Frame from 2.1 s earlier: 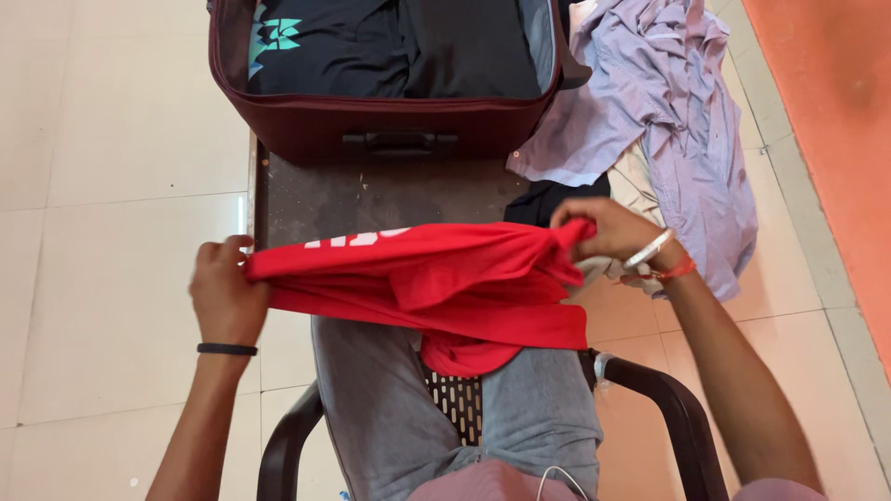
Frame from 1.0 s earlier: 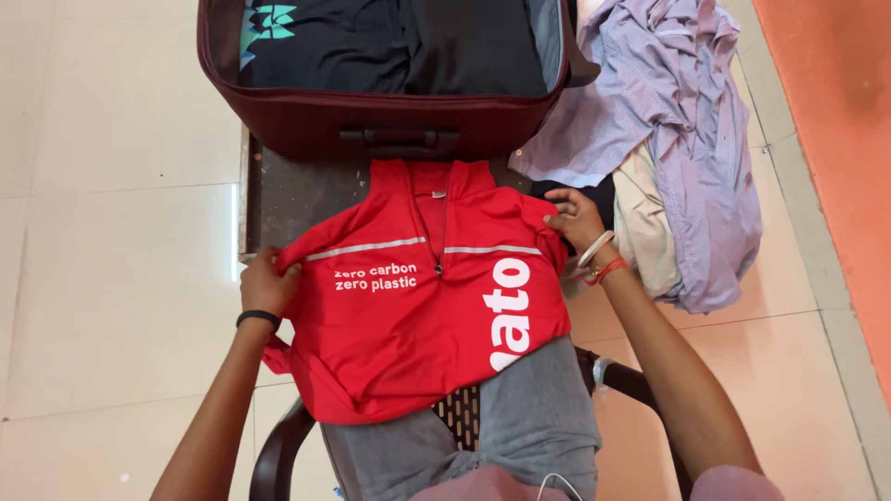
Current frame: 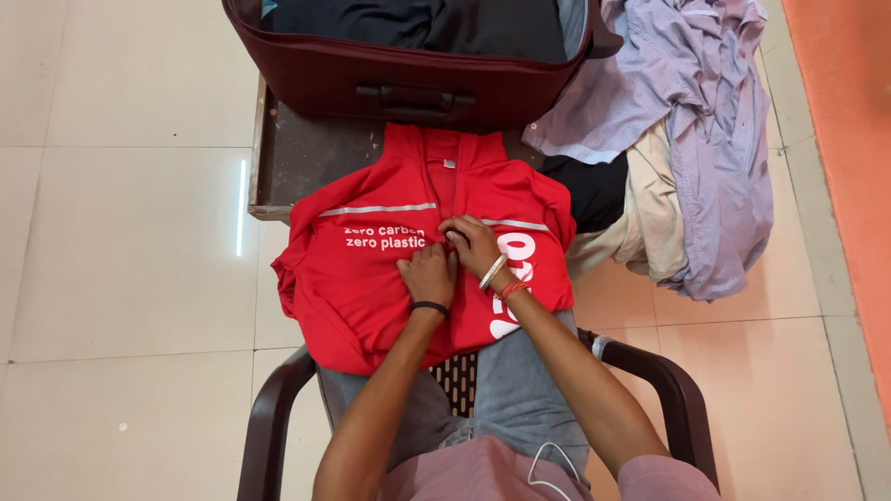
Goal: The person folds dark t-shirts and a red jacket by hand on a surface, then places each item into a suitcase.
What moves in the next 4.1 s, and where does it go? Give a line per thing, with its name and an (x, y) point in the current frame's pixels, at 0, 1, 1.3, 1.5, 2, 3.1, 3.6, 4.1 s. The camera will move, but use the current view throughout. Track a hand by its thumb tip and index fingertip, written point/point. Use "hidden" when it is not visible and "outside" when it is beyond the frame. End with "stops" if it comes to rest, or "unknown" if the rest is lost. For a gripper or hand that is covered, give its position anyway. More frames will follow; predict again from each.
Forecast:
red zip-neck jacket: (422, 244) (421, 252) (420, 252) (421, 254) (419, 256) (423, 264) (416, 260) (427, 262)
left hand: (453, 252)/(441, 254) (461, 280)/(455, 289) (460, 282)/(454, 291) (461, 285)/(456, 294) (462, 298)/(457, 303) (468, 305)/(463, 313) (445, 266)/(440, 280) (436, 200)/(433, 210)
right hand: (450, 234)/(444, 225) (457, 224)/(456, 221) (457, 227)/(456, 223) (455, 224)/(454, 221) (452, 215)/(456, 215) (461, 190)/(464, 187) (501, 183)/(506, 172) (540, 176)/(554, 177)

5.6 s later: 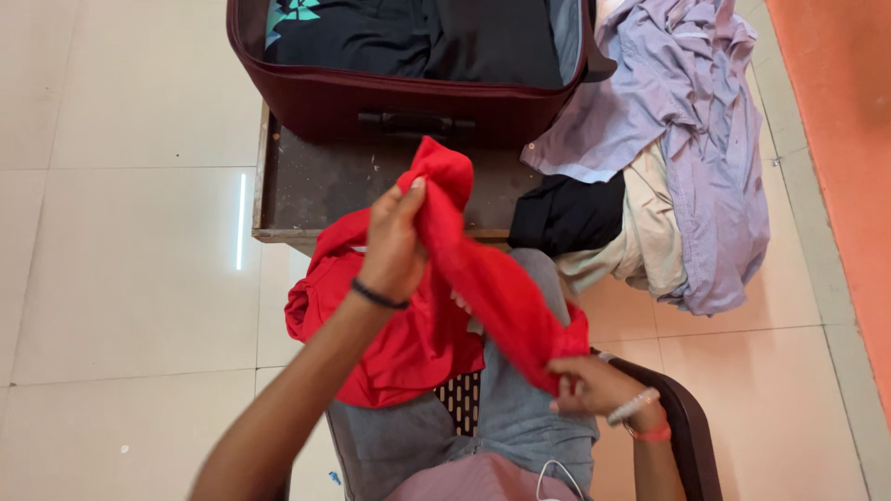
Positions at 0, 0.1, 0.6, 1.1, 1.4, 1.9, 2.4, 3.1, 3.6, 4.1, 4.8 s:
red zip-neck jacket: (434, 295) (424, 299) (389, 351) (369, 357) (405, 321) (422, 329) (429, 325) (404, 252) (292, 250) (376, 233) (406, 279)
left hand: (418, 182)/(432, 185) (394, 208)/(407, 207) (295, 347)/(340, 339) (163, 451)/(219, 439) (171, 352)/(190, 321) (304, 313)/(305, 290) (504, 280)/(480, 282) (346, 138)/(312, 50) (45, 144)/outside unknown
right hand: (556, 411)/(548, 380) (551, 409)/(539, 387) (413, 291)/(395, 249) (425, 252)/(426, 254) (574, 239)/(579, 211) (554, 325)/(537, 316) (552, 369)/(541, 361) (479, 284)/(452, 241) (478, 324)/(476, 310) (661, 185)/(674, 190) (549, 226)/(559, 203)

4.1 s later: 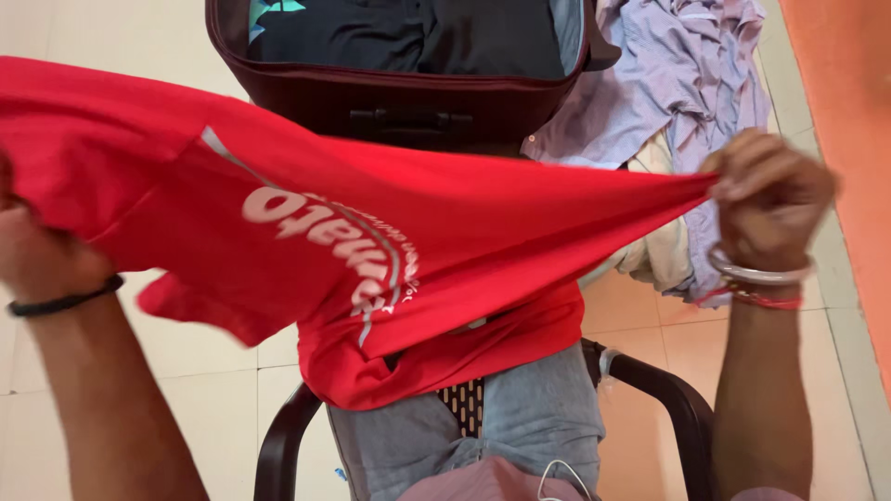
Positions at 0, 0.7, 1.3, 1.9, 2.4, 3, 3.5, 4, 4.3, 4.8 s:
red zip-neck jacket: (383, 244) (412, 283) (418, 233) (427, 266) (425, 264) (425, 286) (419, 288) (416, 265) (429, 259) (439, 270)
right hand: (685, 191)/(700, 198) (559, 226)/(569, 202) (730, 123)/(756, 107) (643, 196)/(633, 200) (634, 213)/(622, 179) (593, 270)/(590, 247) (566, 251)/(570, 237) (724, 166)/(723, 169) (693, 138)/(695, 122) (695, 188)/(695, 175)

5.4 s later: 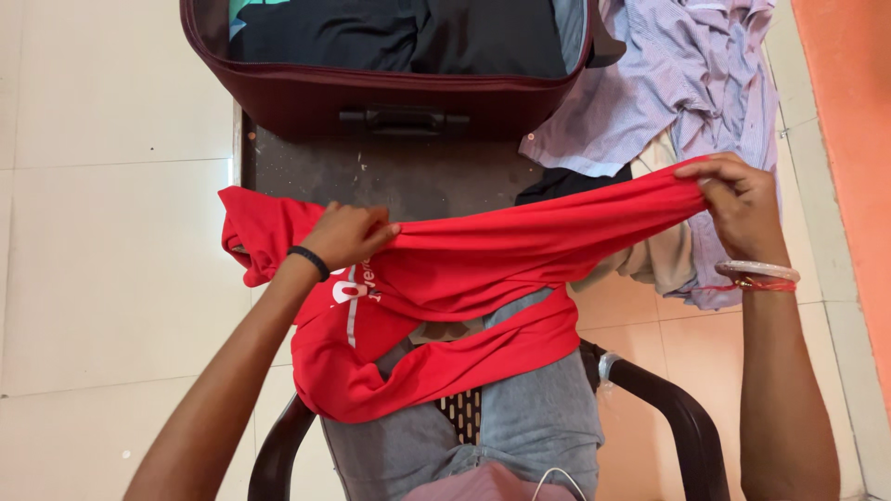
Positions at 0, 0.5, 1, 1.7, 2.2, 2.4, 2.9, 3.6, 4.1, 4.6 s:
red zip-neck jacket: (439, 281) (436, 280) (444, 317) (443, 254) (432, 238) (427, 236) (435, 261) (425, 269) stops
left hand: (396, 229)/(379, 231) (357, 244)/(320, 231) (253, 416)/(249, 395) (181, 138)/(180, 131) (190, 97)/(206, 89) (189, 90)/(191, 60) (259, 262)/(250, 229) (338, 287)/(325, 307) (361, 353)/(357, 306) (162, 335)/(162, 306)
right hand: (695, 187)/(682, 178) (698, 167)/(707, 175) (794, 236)/(773, 261) (639, 120)/(651, 121) (634, 93)/(630, 98) (633, 88)/(625, 97) (622, 168)/(618, 169) (440, 291)/(435, 279) (368, 305)/(357, 298) (370, 320)/(359, 313)

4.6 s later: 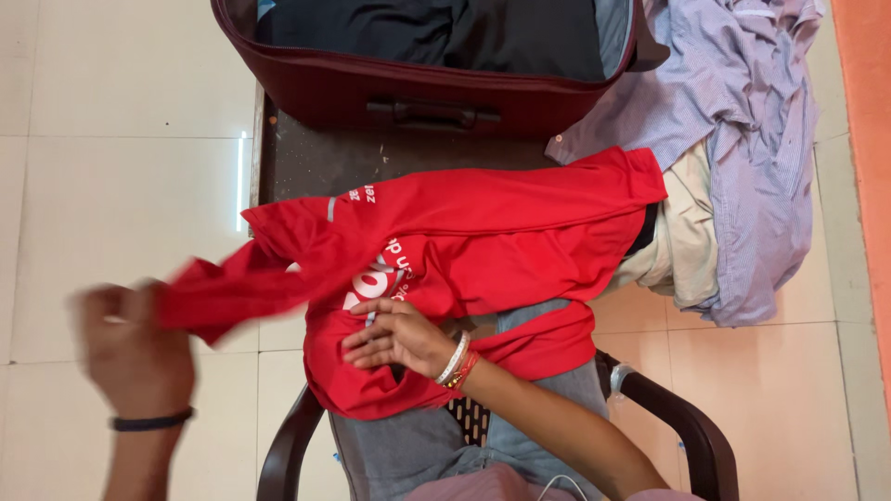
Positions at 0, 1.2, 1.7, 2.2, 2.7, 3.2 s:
red zip-neck jacket: (445, 264) (440, 271) (445, 268) (450, 267) (445, 264) (433, 242)
left hand: (169, 321)/(170, 292) (305, 236)/(306, 232) (319, 205)/(307, 205) (298, 227)/(280, 210) (264, 200)/(255, 189) (248, 119)/(251, 111)
right hand: (379, 315)/(369, 306) (552, 216)/(522, 203) (637, 172)/(650, 160) (634, 153)/(636, 132) (600, 135)/(606, 134) (596, 127)/(609, 121)

